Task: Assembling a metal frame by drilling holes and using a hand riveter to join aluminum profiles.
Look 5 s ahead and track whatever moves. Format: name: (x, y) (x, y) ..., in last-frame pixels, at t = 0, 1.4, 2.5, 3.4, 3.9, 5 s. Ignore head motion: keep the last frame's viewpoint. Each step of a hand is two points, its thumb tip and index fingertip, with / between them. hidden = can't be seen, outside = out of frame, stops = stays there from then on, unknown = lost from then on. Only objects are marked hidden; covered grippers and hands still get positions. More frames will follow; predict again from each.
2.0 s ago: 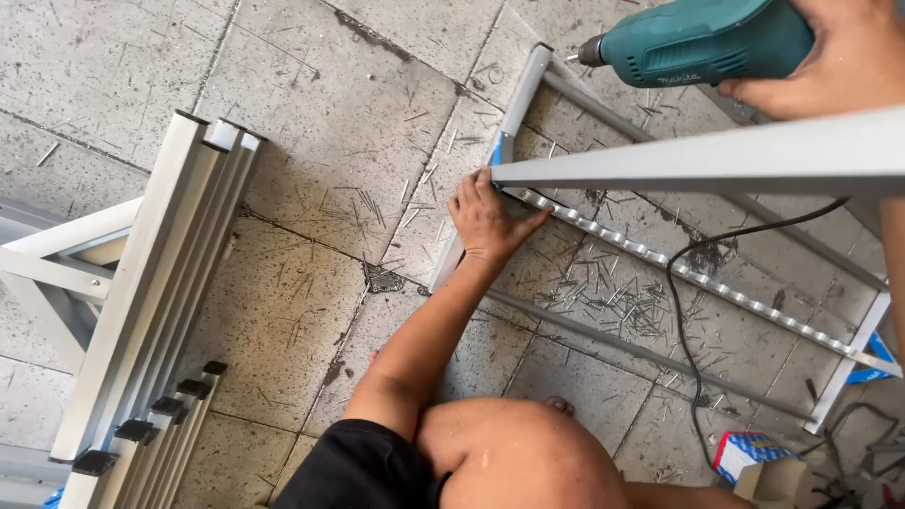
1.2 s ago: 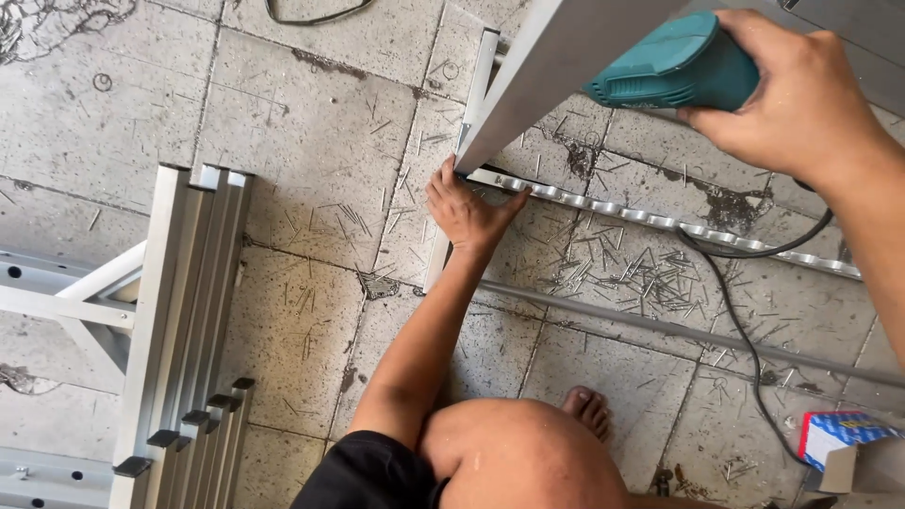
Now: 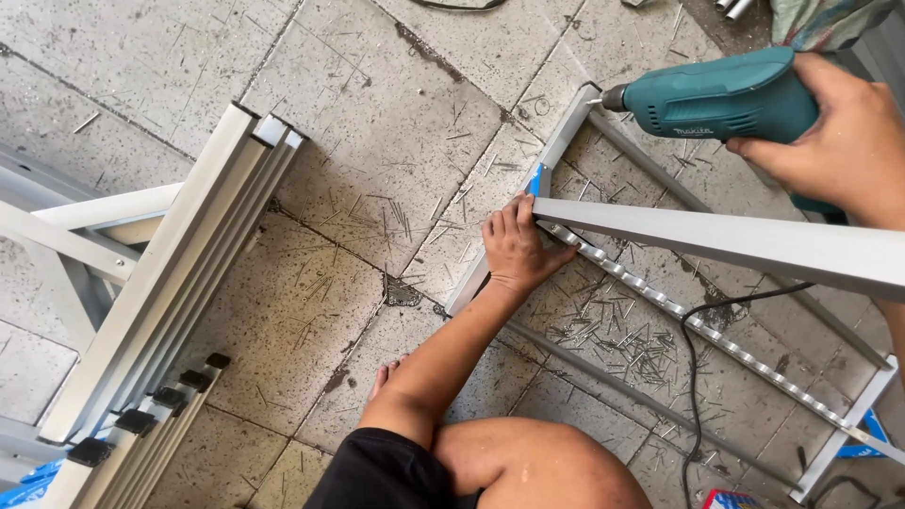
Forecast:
teal corded electric drill: (724, 102) (729, 77) (790, 324) (747, 446) (787, 249) (726, 84)
left hand: (578, 239)/(529, 191) (577, 237)/(528, 191) (570, 230)/(520, 180) (573, 234)/(521, 187) (568, 225)/(513, 176) (581, 232)/(536, 188)
right hand: (742, 145)/(771, 68) (750, 119)/(767, 48) (812, 368)/(834, 294) (763, 502)/(782, 431) (787, 288)/(842, 209) (743, 129)/(776, 65)

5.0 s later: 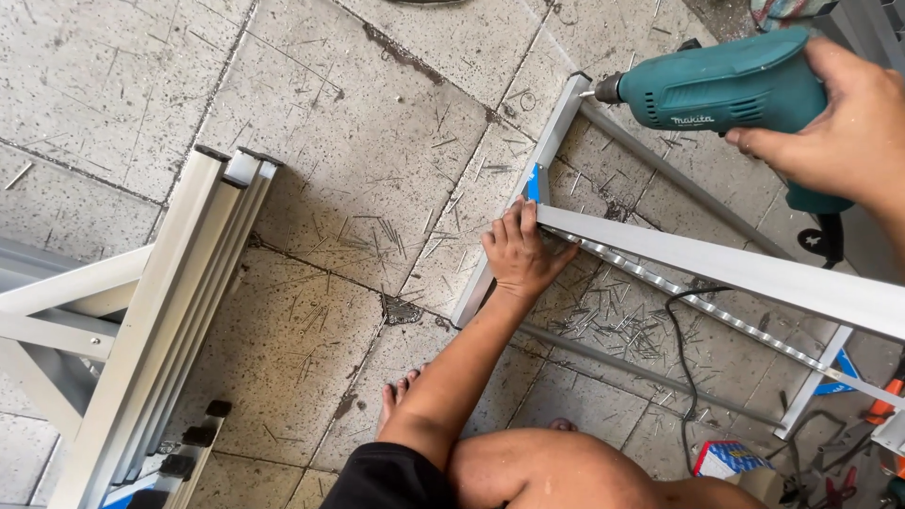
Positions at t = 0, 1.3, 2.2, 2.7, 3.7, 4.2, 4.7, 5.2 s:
teal corded electric drill: (728, 91) (713, 72) (749, 381) (674, 444) (662, 474) stops
left hand: (578, 235)/(531, 198) (576, 239)/(529, 196) (573, 241)/(526, 193) (499, 276)/(490, 250) (469, 497)/(481, 479) outside (687, 430)/(694, 413) (689, 504)/(692, 486)
right hand: (746, 135)/(780, 68) (739, 119)/(754, 27) (790, 443)/(802, 359) (730, 499)/(708, 419) (644, 490)/(648, 479) outside outside outside

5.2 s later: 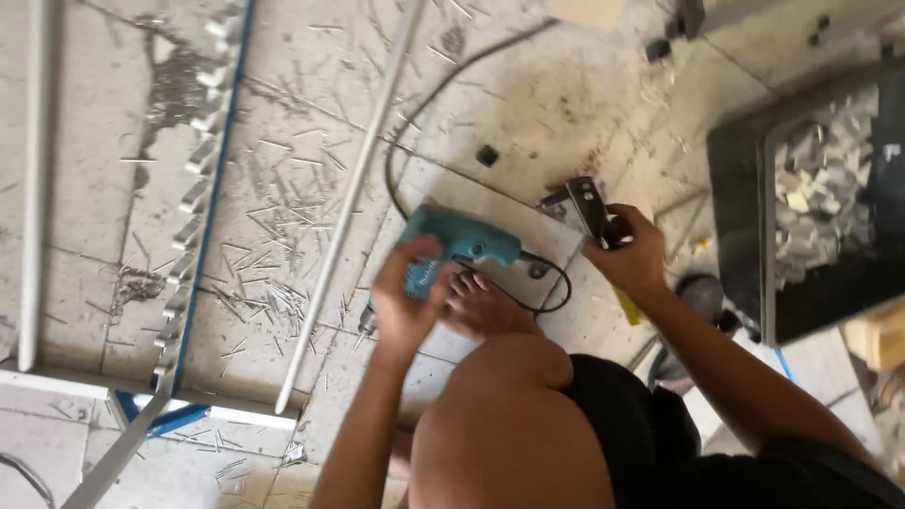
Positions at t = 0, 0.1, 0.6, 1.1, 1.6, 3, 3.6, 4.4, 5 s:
black hand riveter with yellow grips: (602, 238) (601, 230) (196, 474) outside outside (110, 497) (147, 415) (116, 457) (120, 438)
left hand: (454, 267)/(436, 244) (463, 286)/(459, 259) (262, 468)/(199, 463) outside (227, 507)/(188, 496) (60, 493)/(76, 467) (94, 397)/(27, 423) (28, 450)/(91, 406) (30, 446)/(93, 402)
right hand: (586, 240)/(610, 212) (579, 238)/(599, 208) outside (319, 219)/(323, 223) outside (158, 466)/(196, 425) (137, 415)/(208, 359) (162, 429)/(184, 381) (188, 415)/(203, 344)

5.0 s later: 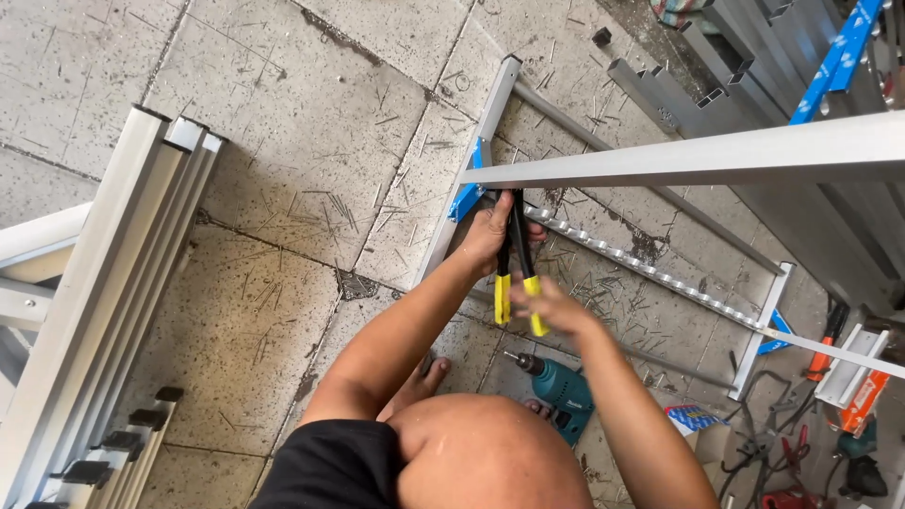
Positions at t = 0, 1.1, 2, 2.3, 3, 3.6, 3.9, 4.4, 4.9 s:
teal corded electric drill: (564, 392) (564, 392) (564, 392) (564, 392) (573, 375) (705, 274) (657, 79) (632, 44) (630, 49)
black hand riveter with yellow grips: (515, 247) (608, 266) (629, 414) (634, 448) stops
left hand: (506, 189)/(518, 223) (632, 239)/(610, 256) (428, 260)/(418, 225) (451, 272)/(413, 228) (461, 280)/(416, 249) (473, 278)/(423, 246) (482, 273)/(442, 228) (482, 271)/(457, 227) (486, 275)/(457, 228)
right hand: (510, 282)/(518, 273) (624, 344)/(615, 346) unknown

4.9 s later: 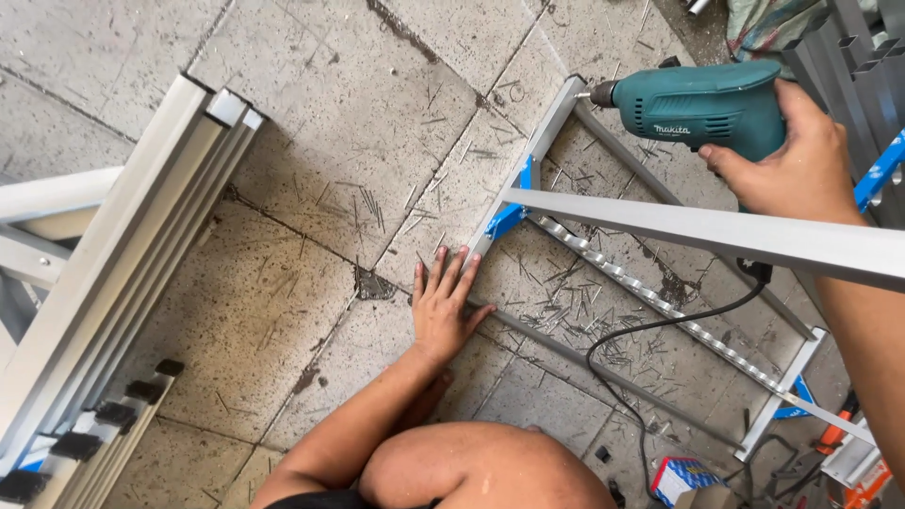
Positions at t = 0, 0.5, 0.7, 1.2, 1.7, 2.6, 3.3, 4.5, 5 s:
teal corded electric drill: (704, 109) (726, 63) (718, 66) (727, 74) (753, 279) (560, 375) (558, 363) (544, 376) (535, 358)
left hand: (497, 304)/(476, 253) (497, 310)/(477, 255) (498, 311)/(477, 255) (495, 306)/(477, 252) (497, 311)/(454, 252) stops
right hand: (717, 151)/(755, 85) (738, 105)/(761, 46) (731, 106)/(752, 38) (746, 103)/(755, 78) (765, 361)/(762, 354) (595, 425)/(594, 356) (607, 417)/(579, 342) (608, 433)/(565, 358) (592, 411)/(552, 339)

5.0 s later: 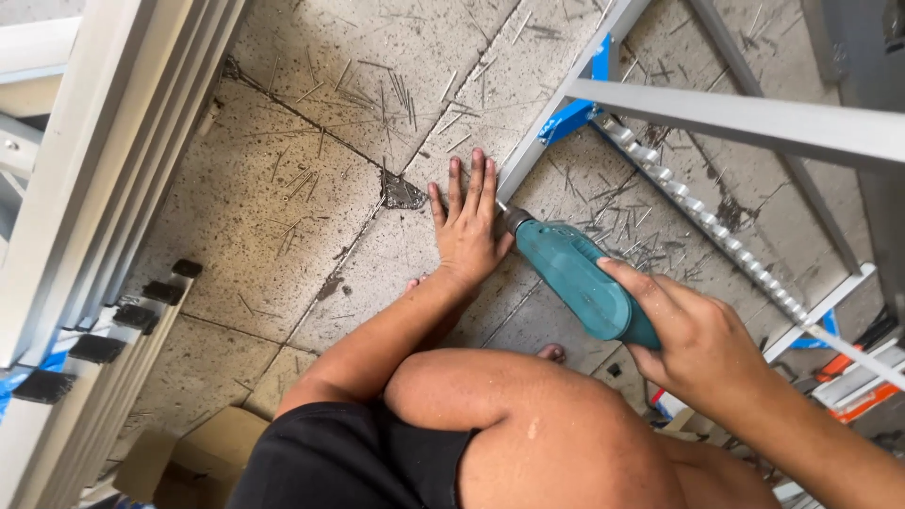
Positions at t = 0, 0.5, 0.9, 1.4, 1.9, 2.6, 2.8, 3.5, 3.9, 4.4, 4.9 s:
teal corded electric drill: (583, 281) (742, 278) (899, 18) outside outside outside outside outside outside (610, 410) (608, 391)
left hand: (509, 225)/(487, 161) (536, 220)/(488, 159) (535, 224)/(490, 163) (536, 221)/(491, 159) (536, 219)/(491, 157) (534, 219)/(491, 157) (530, 218)/(488, 156) (524, 219)/(482, 153) (520, 218)/(473, 151) (578, 290)/(617, 227) (586, 367)/(601, 347)
right hand: (638, 343)/(609, 262) (774, 345)/(806, 251) (870, 98)/outside (876, 43)/outside outside outside outside outside outside (611, 435)/(602, 415) (618, 409)/(615, 387)

